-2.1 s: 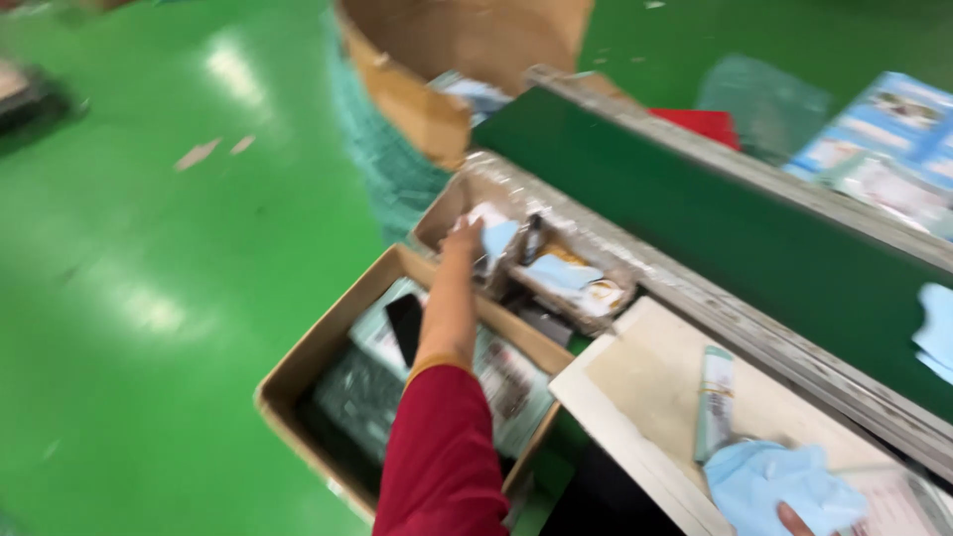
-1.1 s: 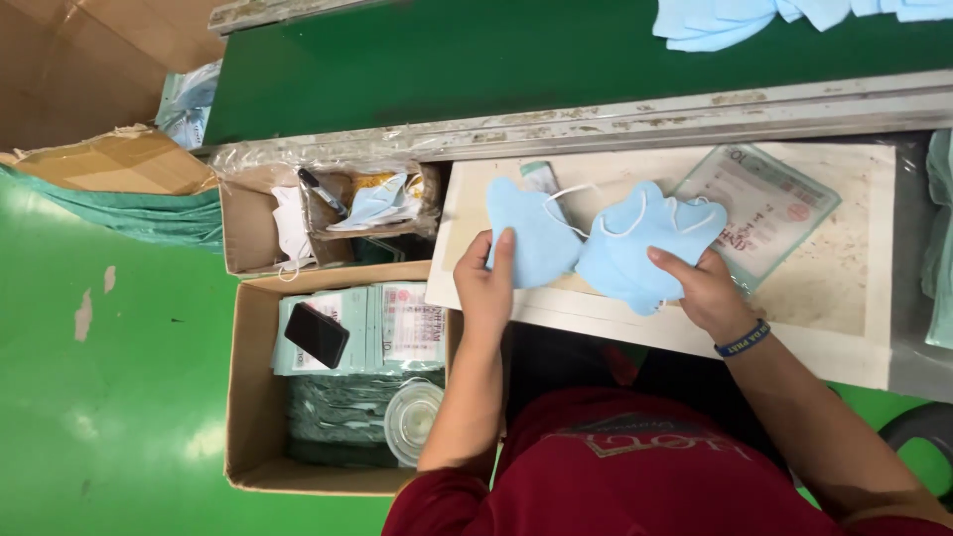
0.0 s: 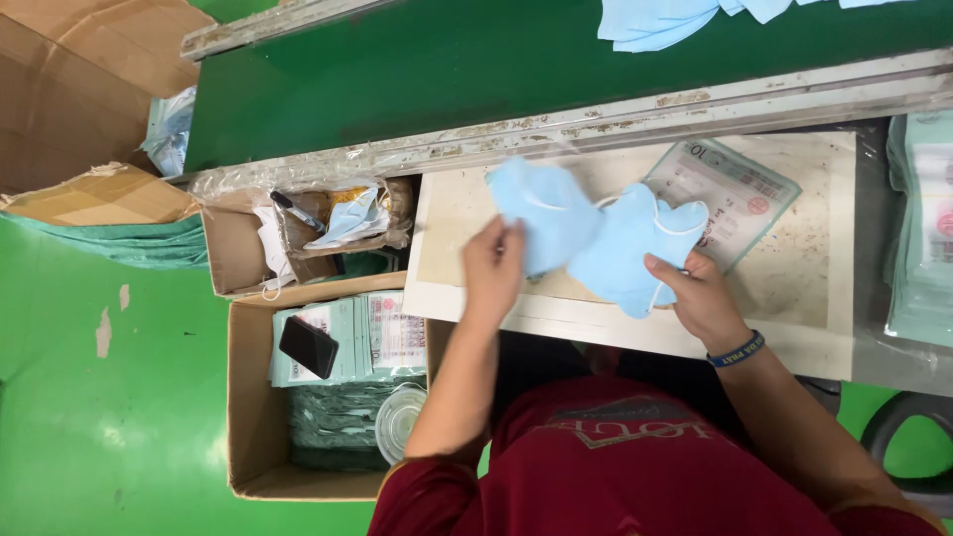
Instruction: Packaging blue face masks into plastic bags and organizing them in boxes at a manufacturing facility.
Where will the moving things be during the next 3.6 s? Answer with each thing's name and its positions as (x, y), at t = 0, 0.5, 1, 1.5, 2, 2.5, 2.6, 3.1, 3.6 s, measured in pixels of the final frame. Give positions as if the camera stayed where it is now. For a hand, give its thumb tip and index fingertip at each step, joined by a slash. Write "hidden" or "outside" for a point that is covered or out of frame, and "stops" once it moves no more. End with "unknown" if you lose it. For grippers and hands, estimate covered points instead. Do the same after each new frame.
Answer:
stack of blue face masks: (637, 249) (627, 231) (617, 240) (609, 240) (657, 239) (624, 247) (621, 250) (643, 259) (627, 285)
left hand: (532, 229)/(543, 228) (636, 264)/(601, 241) (635, 279)/(608, 255) (567, 254)/(569, 246) (498, 240)/(484, 222) (622, 279)/(600, 246) (592, 261)/(577, 237) (566, 351)/(571, 341) (589, 292)/(581, 242)
right hand: (652, 263)/(641, 250) (659, 264)/(645, 248) (674, 242)/(619, 251) (662, 248)/(651, 245) (677, 252)/(667, 241) (640, 289)/(626, 279) (656, 276)/(635, 262) (712, 260)/(692, 253) (637, 319)/(635, 239)

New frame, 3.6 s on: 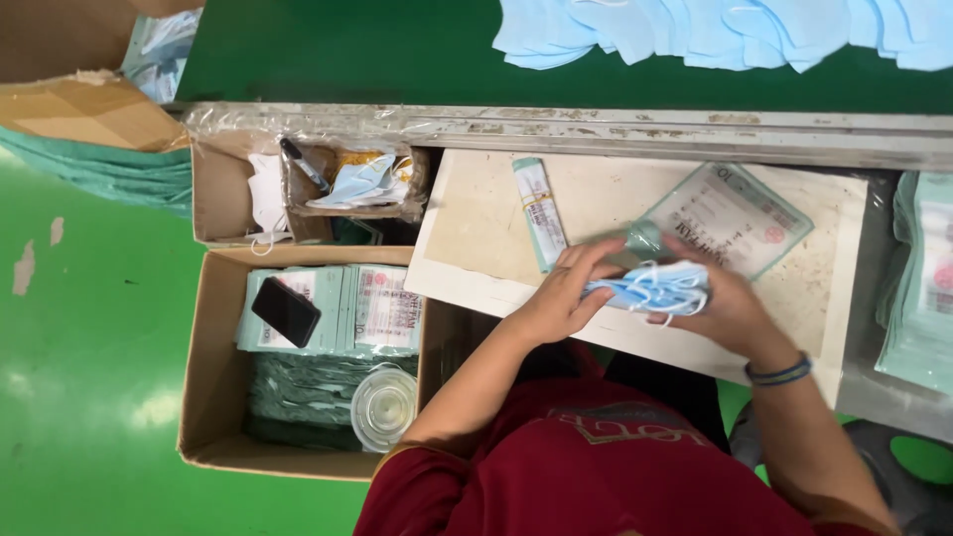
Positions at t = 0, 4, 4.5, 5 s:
bunch of white face masks: (268, 197) (214, 150) (294, 186) (270, 199)
left hand: (615, 290)/(618, 239) (203, 167)/(200, 158) (287, 209)/(277, 205) (376, 203)/(376, 184)

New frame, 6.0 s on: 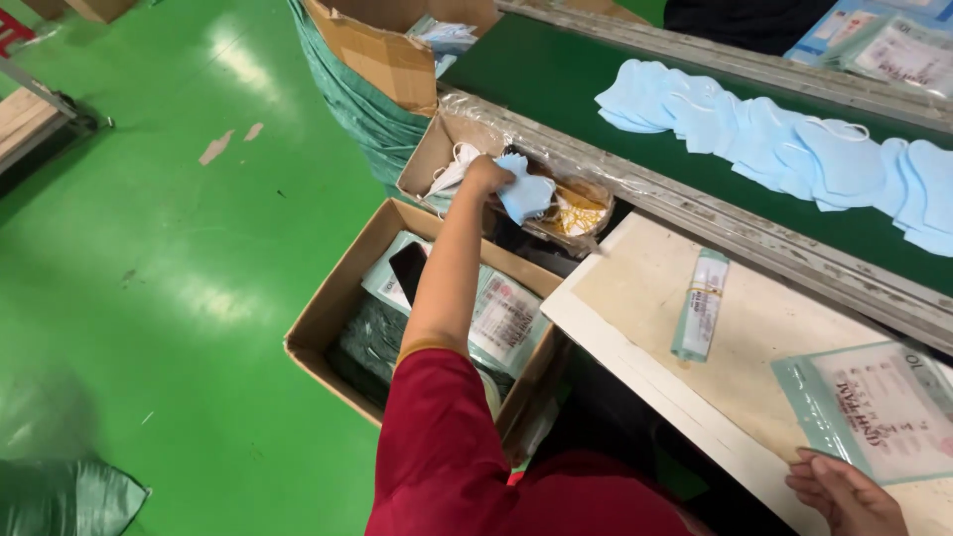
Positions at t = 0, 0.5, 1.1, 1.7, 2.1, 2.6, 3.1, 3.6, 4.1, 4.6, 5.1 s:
stack of blue face masks: (707, 116) (707, 116) (743, 143) (834, 156) (800, 235) (853, 454) (803, 427) (786, 430) stops
rubber-banded roll of plastic bags: (700, 304) (700, 304) (700, 304) (700, 304) (700, 304) (712, 315) (682, 310) (682, 310) (682, 310) (682, 310) (689, 321)
folded pale green plastic bag: (444, 197) (444, 197) (444, 197) (444, 197) (444, 197) (444, 197) (444, 197) (459, 184) (630, 344) (680, 391) (689, 320)
left hand: (514, 184)/(500, 183) (612, 142)/(599, 99) (724, 152)/(683, 154) (824, 175)/(776, 135) (774, 247)/(767, 159) (700, 358)/(681, 328) (486, 208)/(482, 199) (440, 183)/(439, 175) (581, 325)/(589, 314) (632, 387)/(662, 370) (656, 329)/(668, 315)
right hand: (823, 463)/(809, 460) (792, 475)/(783, 465) (833, 292)/(834, 282) (787, 205)/(819, 192) (886, 291)/(850, 254) (846, 481)/(861, 454) (799, 455)/(823, 436) (809, 435)/(844, 419) (694, 368)/(677, 329) (698, 389)/(690, 373) (708, 330)/(706, 319)

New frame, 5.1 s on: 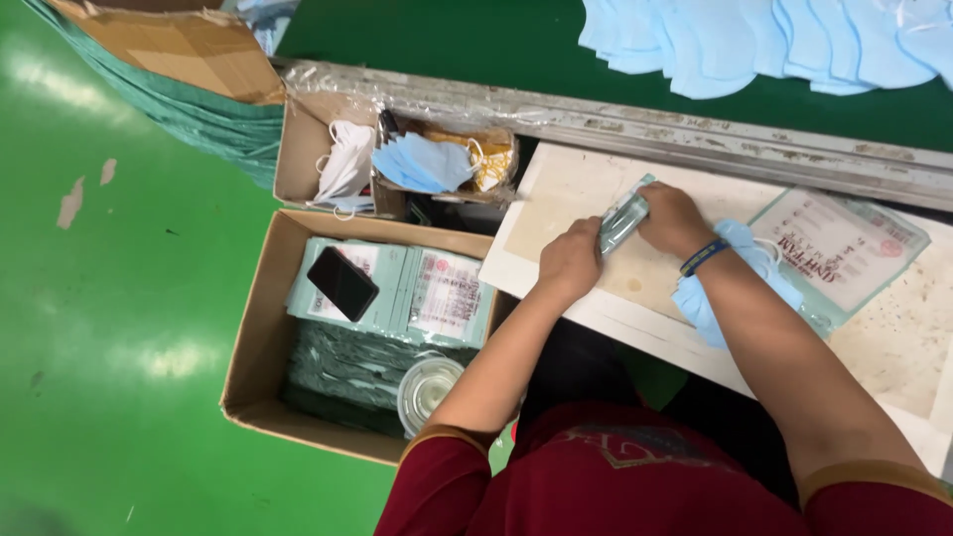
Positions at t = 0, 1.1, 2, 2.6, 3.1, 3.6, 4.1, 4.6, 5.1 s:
stack of blue face masks: (737, 283) (737, 283) (737, 283) (737, 283) (727, 283) (696, 300) (731, 337) (713, 327) (685, 365)
rubber-banded roll of plastic bags: (622, 220) (615, 221) (269, 186) (339, 186) stops
folded pale green plastic bag: (622, 220) (613, 222) (262, 191) hidden hidden hidden hidden hidden hidden
printed plastic mask bag: (834, 256) (834, 256) (834, 256) (834, 256) (834, 256) (834, 256) (834, 256) (834, 256) (787, 245)
left hand: (595, 243)/(601, 224) (585, 227)/(554, 198) (280, 219)/(235, 204) (629, 258)/(628, 231) (728, 301)/(708, 244) (669, 334)/(688, 271) (679, 338)/(690, 283) (697, 396)/(709, 306) (685, 366)/(696, 330)
right hand: (644, 219)/(638, 209) (634, 203)/(657, 183) (728, 280)/(720, 255) (896, 354)/(894, 347) (742, 320)/(774, 309) (715, 346)/(720, 287) (712, 322)/(717, 304) (707, 360)/(721, 318) (747, 306)/(755, 310)

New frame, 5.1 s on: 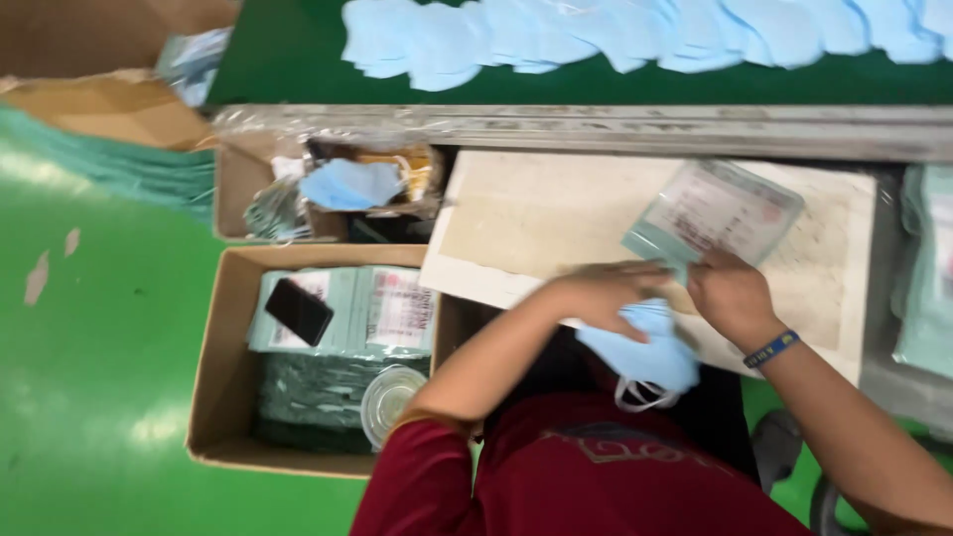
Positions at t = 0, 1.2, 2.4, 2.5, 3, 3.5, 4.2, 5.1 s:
stack of blue face masks: (643, 348) (654, 252) (679, 379) (690, 371) (693, 367) outside hidden hidden
printed plastic mask bag: (715, 220) (692, 251) (677, 373) (691, 361) (697, 352) outside hidden hidden
stack of blue face masks: hidden (639, 24) (639, 24) (639, 24) (639, 24) (639, 24) (639, 24) outside
left hand: (636, 345)/(646, 311) (641, 270)/(639, 262) (659, 356)/(647, 345) (660, 358)/(651, 345) (644, 353)/(636, 347) (363, 127)/(381, 147) (406, 20)/(372, 44) (538, 43)/(511, 57)
right hand: (689, 283)/(699, 287) (640, 293)/(646, 247) (717, 350)/(718, 340) (726, 342)/(725, 332) (741, 327)/(738, 312) (738, 160)/(736, 146) (468, 107)/(487, 54) (600, 67)/(631, 29)

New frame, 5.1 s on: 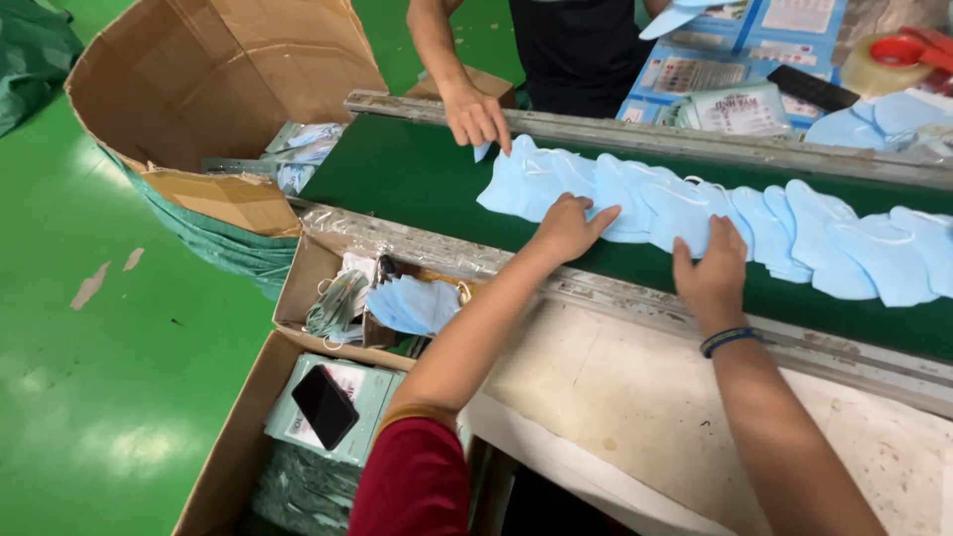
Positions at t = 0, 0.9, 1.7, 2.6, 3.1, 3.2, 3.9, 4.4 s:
stack of blue face masks: (670, 211) (715, 322) (665, 245) (752, 494) (820, 476) (808, 464) (680, 496) (693, 472)
stack of blue face masks: (539, 182) (539, 182) (620, 198) (443, 259) (483, 302) (480, 291) (468, 300) (468, 300)
left hand: (618, 212)/(587, 213) (654, 248)/(645, 213) (630, 201)/(620, 194) (432, 281)/(429, 257) (479, 311)/(479, 302) (477, 306)/(475, 288) (637, 472)/(651, 412) (658, 468)/(647, 392)
right hand: (675, 244)/(711, 217) (729, 302)/(713, 277) (692, 239)/(675, 219) (791, 459)/(758, 392) (854, 479)/(845, 426) (842, 473)/(839, 420) (706, 534)/(728, 448) (688, 515)/(703, 427)

